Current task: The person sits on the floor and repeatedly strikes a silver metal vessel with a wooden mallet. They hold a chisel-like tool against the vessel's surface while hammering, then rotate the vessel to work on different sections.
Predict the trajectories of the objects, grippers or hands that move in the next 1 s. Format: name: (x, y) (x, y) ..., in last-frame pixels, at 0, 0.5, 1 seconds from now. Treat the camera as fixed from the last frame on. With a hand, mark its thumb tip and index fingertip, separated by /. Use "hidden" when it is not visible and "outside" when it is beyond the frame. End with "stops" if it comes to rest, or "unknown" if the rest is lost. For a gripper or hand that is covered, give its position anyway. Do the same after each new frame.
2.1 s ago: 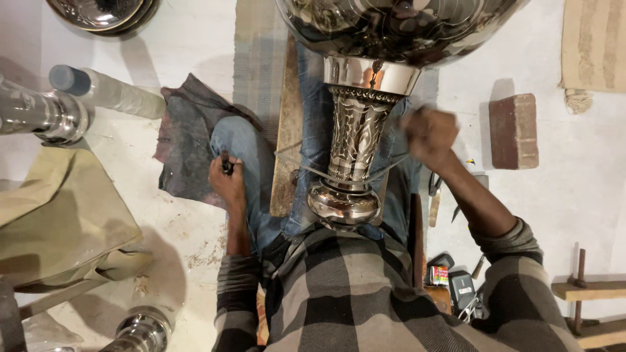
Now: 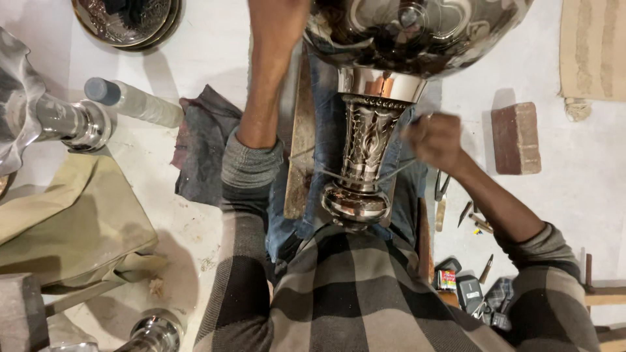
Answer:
small dark chisel: hidden (283, 18) outside
small flat brown tool: (403, 132) (384, 143) (392, 161)
right hand: (403, 137)/(400, 149) (405, 138)/(389, 140) (407, 141)/(402, 147)

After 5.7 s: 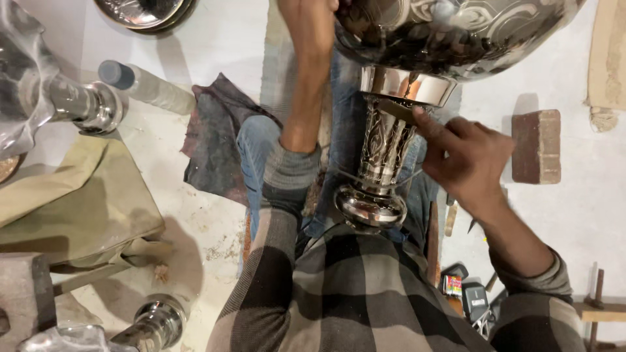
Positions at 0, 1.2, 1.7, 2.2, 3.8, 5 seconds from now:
left hand: outside (236, 166)/(230, 162) (240, 170)/(238, 168) (244, 167)/(241, 163) (240, 159)/(232, 158) (260, 95)/(245, 105)
right hand: (421, 160)/(419, 157) (505, 235)/(519, 232) unknown

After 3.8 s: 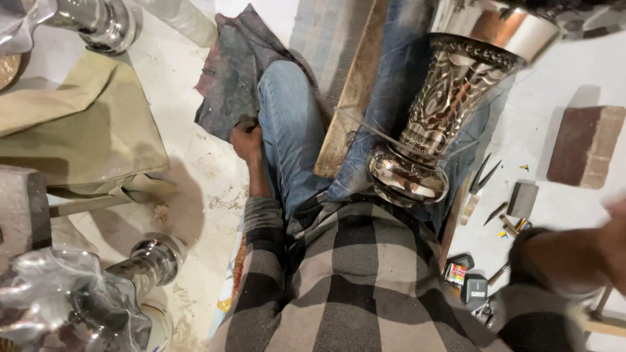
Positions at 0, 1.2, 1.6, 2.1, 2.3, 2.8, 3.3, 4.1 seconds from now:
reddish-brown brick: (585, 147) (585, 147) (585, 147) (585, 147) (585, 147) (594, 144) (605, 105) hidden
left hand: (259, 112)/(251, 110) (293, 42)/(272, 52) (294, 40)/(279, 53) (284, 42)/(279, 59) (283, 41)/(278, 57) (275, 44)/(271, 52) (279, 39)/(270, 45) (278, 43)/(268, 46)
right hand: (616, 162)/outside (511, 204)/(549, 202) (508, 197)/(532, 194) (502, 189)/(516, 193) (533, 177)/(589, 184) (568, 152)/outside (606, 105)/outside (479, 31)/(491, 16)

